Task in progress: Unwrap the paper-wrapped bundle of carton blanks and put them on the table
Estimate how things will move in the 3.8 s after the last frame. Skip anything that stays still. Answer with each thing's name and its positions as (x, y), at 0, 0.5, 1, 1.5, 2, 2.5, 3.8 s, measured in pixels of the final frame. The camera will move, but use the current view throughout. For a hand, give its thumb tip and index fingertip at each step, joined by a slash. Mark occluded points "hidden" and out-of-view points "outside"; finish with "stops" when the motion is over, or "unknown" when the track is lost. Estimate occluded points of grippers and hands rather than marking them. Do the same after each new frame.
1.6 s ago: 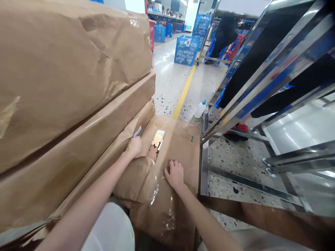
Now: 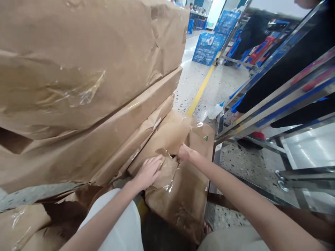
brown paper-wrapped bundle of carton blanks: (174, 169) (171, 168) (172, 163) (173, 161) (171, 163) (170, 162) (186, 160)
left hand: (160, 172)/(163, 165) (177, 168)/(175, 159) (191, 168)/(186, 160) (194, 167)/(190, 163) (194, 181)/(193, 179) (189, 197)/(188, 196) (196, 185)/(194, 181)
right hand: (175, 160)/(173, 155) (195, 150)/(197, 147) (190, 165)/(188, 159) (192, 164)/(191, 160) (195, 166)/(194, 165) (192, 167)/(192, 165) (203, 193)/(203, 189)

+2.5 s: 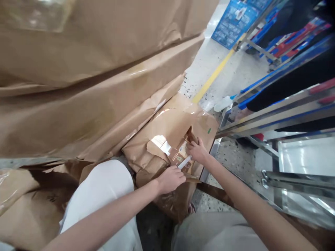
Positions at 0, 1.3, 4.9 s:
brown paper-wrapped bundle of carton blanks: (170, 150) (172, 148) (173, 142)
left hand: (182, 184)/(180, 183) (190, 174)/(188, 170) (165, 145)/(164, 133)
right hand: (189, 156)/(189, 154) (194, 182)/(195, 178) unknown

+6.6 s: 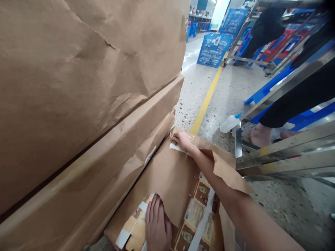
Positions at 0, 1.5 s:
brown paper-wrapped bundle of carton blanks: (175, 195) (177, 205)
left hand: (162, 215)/(163, 199) (167, 210)/(164, 198)

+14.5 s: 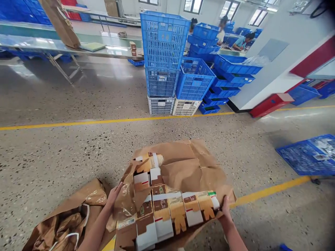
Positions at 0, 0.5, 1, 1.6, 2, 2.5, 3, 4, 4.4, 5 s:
brown paper-wrapped bundle of carton blanks: (170, 192) (166, 195) (162, 198) (159, 183) (158, 179) (162, 179) (163, 181) (168, 178) (172, 178) (173, 176)

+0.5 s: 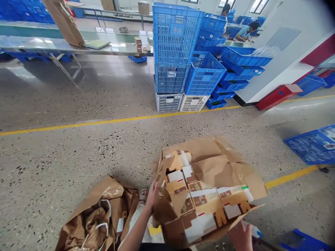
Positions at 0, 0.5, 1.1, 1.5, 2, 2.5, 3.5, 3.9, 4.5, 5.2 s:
brown paper-wrapped bundle of carton blanks: (196, 186) (194, 189) (184, 176) (184, 173) (186, 172) (188, 174) (194, 171) (198, 170) (196, 169) (199, 165)
right hand: (228, 210)/(227, 211) (221, 235)/(224, 232) (236, 177)/(241, 171) (226, 181)/(228, 166) (246, 195)/(252, 182) (241, 196)/(242, 196) (254, 192)/(256, 175) (258, 169)/(257, 167) (263, 153)/(265, 152) (215, 135)/(216, 132)

